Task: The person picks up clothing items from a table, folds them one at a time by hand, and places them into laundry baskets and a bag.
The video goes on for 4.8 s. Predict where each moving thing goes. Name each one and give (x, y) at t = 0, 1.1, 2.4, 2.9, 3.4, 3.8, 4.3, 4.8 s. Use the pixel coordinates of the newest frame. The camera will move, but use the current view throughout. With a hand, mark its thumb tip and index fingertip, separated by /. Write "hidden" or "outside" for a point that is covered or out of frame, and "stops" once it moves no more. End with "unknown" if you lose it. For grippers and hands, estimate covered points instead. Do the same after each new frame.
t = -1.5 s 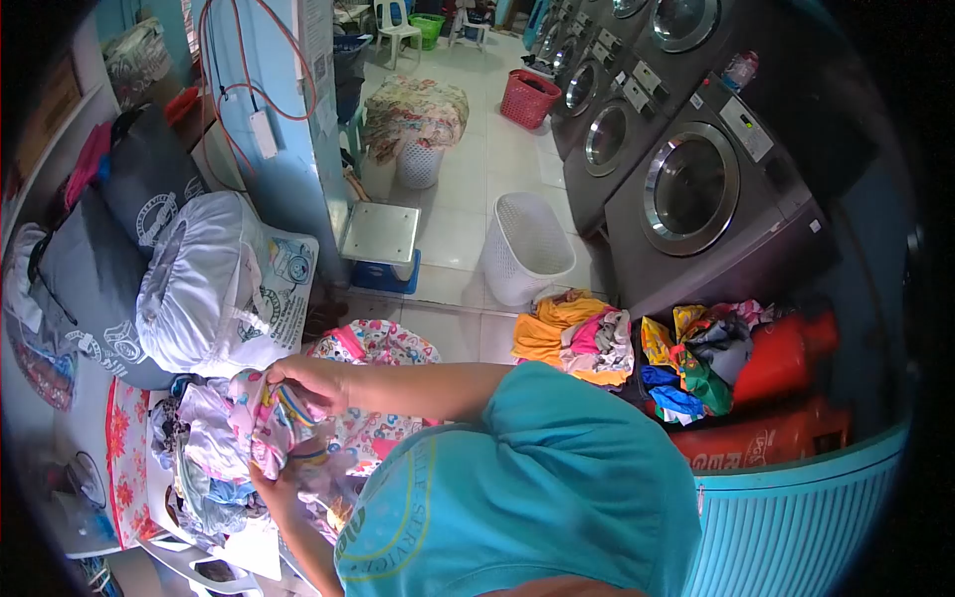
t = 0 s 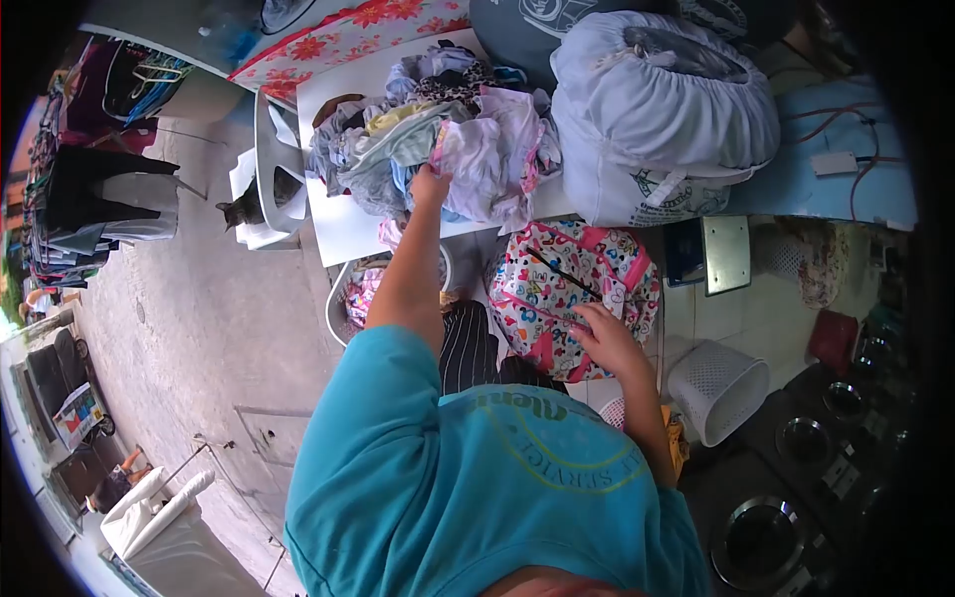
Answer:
pink printed child's shirt: (489, 157) (533, 232) (572, 399) (590, 402) (642, 331) (613, 315) (617, 333) (568, 345)
left hand: (447, 176)/(431, 174) (550, 281)/(551, 275) (529, 345)/(525, 323) (638, 361)/(645, 346) (571, 415)/(580, 402) (616, 391)/(625, 364) (560, 337)/(570, 296) (509, 369)/(511, 339)
right hand: (575, 332)/(576, 308) (559, 278)/(555, 267) (636, 341)/(624, 343) (612, 348)/(612, 340) (640, 292)/(644, 283) (632, 232)/(635, 210) (624, 302)/(625, 282) (613, 342)/(611, 326)

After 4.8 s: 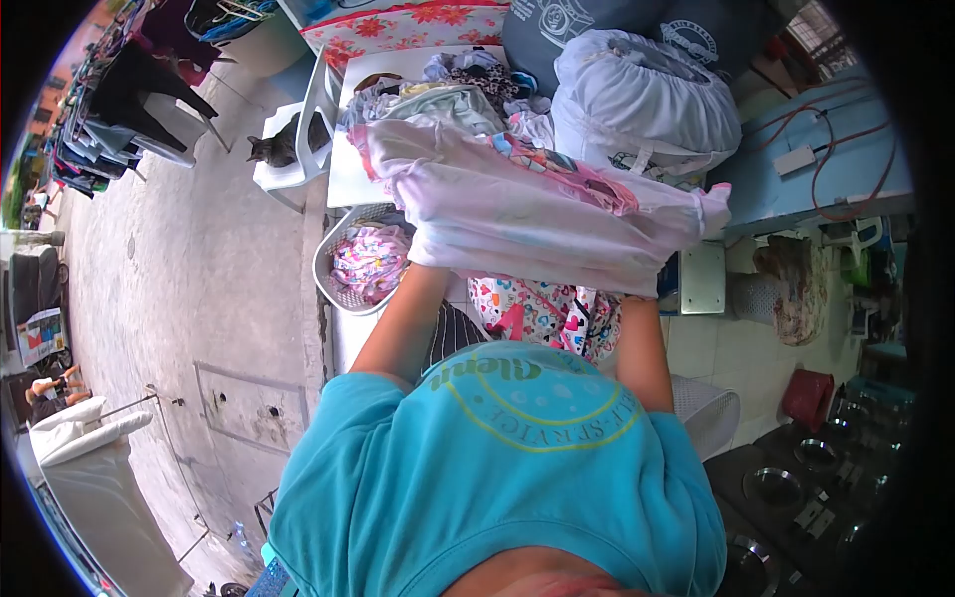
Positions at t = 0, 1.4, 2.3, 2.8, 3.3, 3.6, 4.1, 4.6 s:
pink printed child's shirt: (537, 206) (396, 258) (360, 250) stops
white undershirt: hidden (512, 89) (539, 63) (509, 18) (482, 11) (481, 36) (492, 76) (551, 24)
left hand: (484, 217)/(489, 193) (387, 246)/(379, 223) (535, 131)/(534, 137) (483, 84)/(484, 72) (464, 76)/(466, 73) (465, 86)/(466, 82) (467, 113)/(469, 111) (524, 119)/(528, 105)
right hand: (580, 258)/(579, 248) (421, 243)/(407, 226) (531, 197)/(535, 186) (543, 119)/(546, 110) (546, 107)/(544, 106) (541, 122)/(528, 125) (540, 163)/(534, 171) (580, 144)/(573, 143)

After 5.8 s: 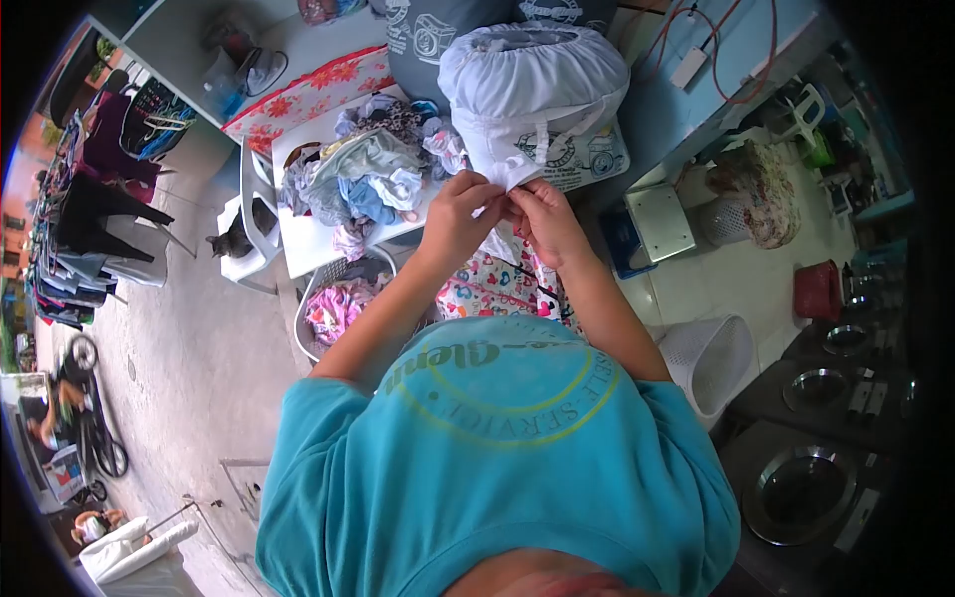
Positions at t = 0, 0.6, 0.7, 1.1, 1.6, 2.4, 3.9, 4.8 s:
white undershirt: (501, 187) (507, 229) (506, 226) (489, 223) (498, 220) (451, 216) (446, 208) (461, 227)
left hand: (498, 203)/(500, 193) (450, 221)/(452, 220) (452, 204)/(458, 206) (571, 276)/(575, 267) (447, 190)/(465, 192) (371, 215)/(385, 215) (351, 193)/(384, 189) (395, 264)/(394, 263)
right hand: (511, 191)/(500, 182) (573, 184)/(566, 176) (577, 193)/(567, 185) (499, 228)/(492, 222) (484, 201)/(471, 195) (554, 166)/(523, 163) (557, 163)/(526, 164) (521, 199)/(522, 208)

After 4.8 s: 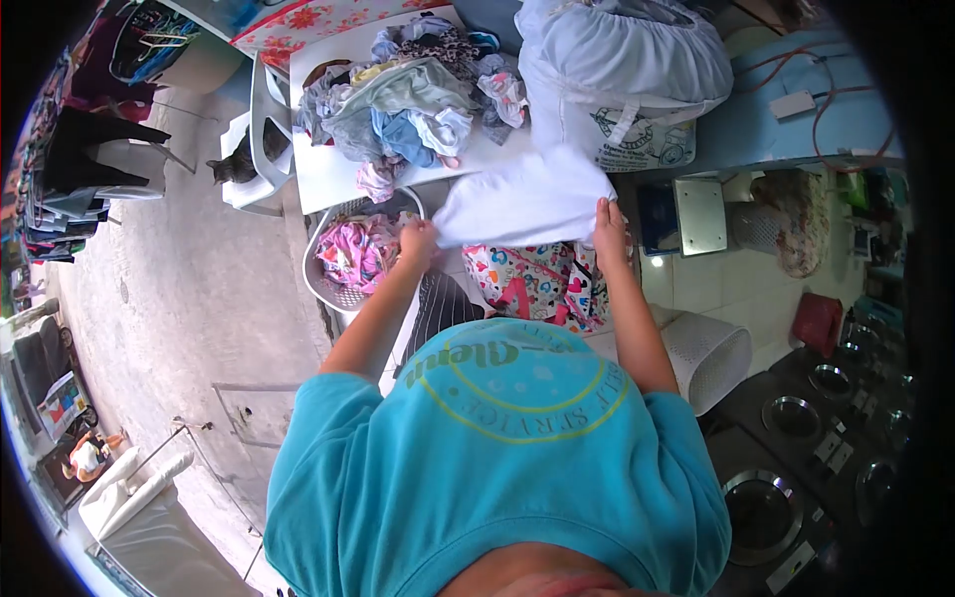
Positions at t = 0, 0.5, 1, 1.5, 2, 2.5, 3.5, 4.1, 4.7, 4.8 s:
white undershirt: (522, 204) (529, 235) (520, 212) (489, 149) (475, 191) (622, 164) (497, 263) (541, 354) (511, 493) (511, 493)
pale blue sleeveless top: (443, 130) (437, 123) (429, 32) (385, 39) (386, 62) (465, 107) (346, 246) (392, 250) (394, 233) (394, 227)
left hand: (434, 226)/(433, 225) (439, 157)/(440, 152) (376, 2)/(387, 4) (269, 3)/outside (229, 50)/outside (272, 119)/(272, 51) (244, 243)/(254, 232) (353, 265)/(360, 247) (406, 246)/(415, 232) (405, 250)/(414, 239)
right hand: (603, 197)/(597, 203) (564, 213)/(586, 196) (551, 178)/(555, 163) (491, 102)/(494, 88) (458, 128)/(457, 112) (664, 108)/(652, 111) (507, 272)/(524, 252) (571, 394)/(577, 379) (495, 528)/(497, 533) (490, 517)/(492, 522)

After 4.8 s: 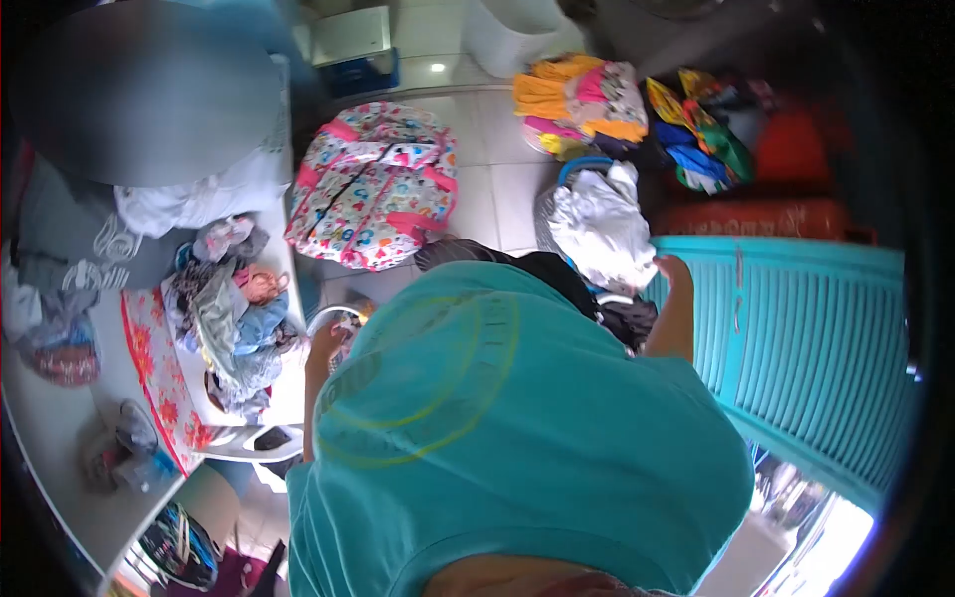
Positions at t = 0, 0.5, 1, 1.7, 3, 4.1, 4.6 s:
pale blue sleeveless top: (345, 336) (365, 343) (346, 362) stops
grey-green garment: (221, 313) (221, 313) (221, 313) (253, 287) (319, 319) (328, 390) (333, 392)
left hand: (348, 330)/(341, 321) (348, 328)/(343, 331) (241, 336)/(235, 340) (240, 290)/(225, 295) (331, 344)/(311, 337) (333, 378)/(315, 388) (213, 366)/(210, 366)
right hand: (654, 258)/(662, 256) (557, 117)/(558, 111) (427, 73)/(421, 68) (241, 251)/(246, 258) (265, 296)/(265, 295) (211, 332)/(212, 329) (177, 328)/(175, 340)

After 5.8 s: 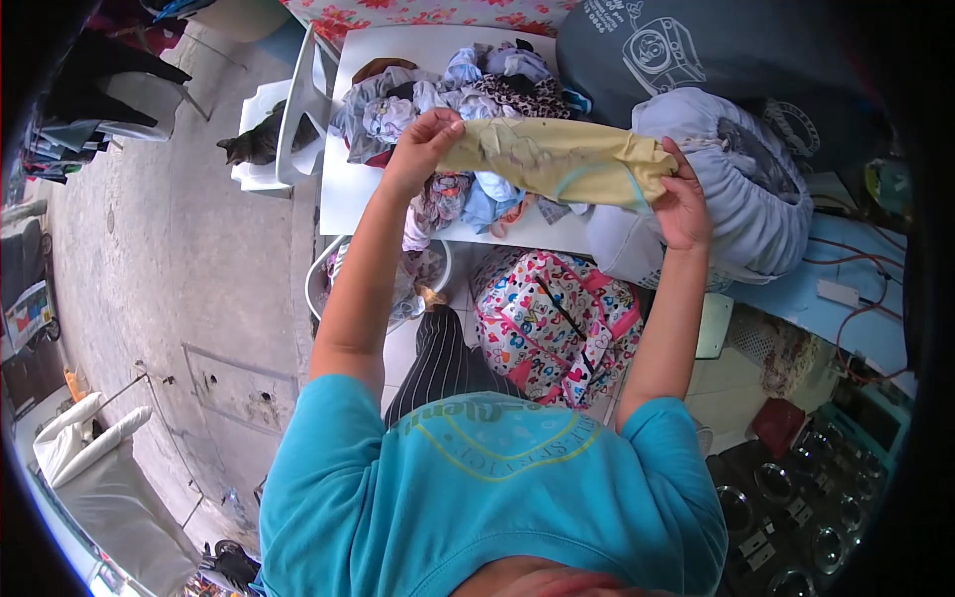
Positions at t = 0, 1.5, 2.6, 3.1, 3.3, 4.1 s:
yellow garment with teal trim: (560, 160) (501, 191) (539, 269) (528, 310) (533, 313) (522, 311)
left hand: (459, 125)/(461, 124) (489, 223)/(471, 199) (490, 264)/(487, 258) (507, 303)/(537, 296) (506, 308)/(514, 294) (499, 287)/(536, 294)
right hand: (666, 180)/(662, 142) (503, 219)/(505, 217) (586, 270)/(576, 252) (556, 298)/(546, 289) (586, 299)/(553, 292) (562, 299)/(545, 285)

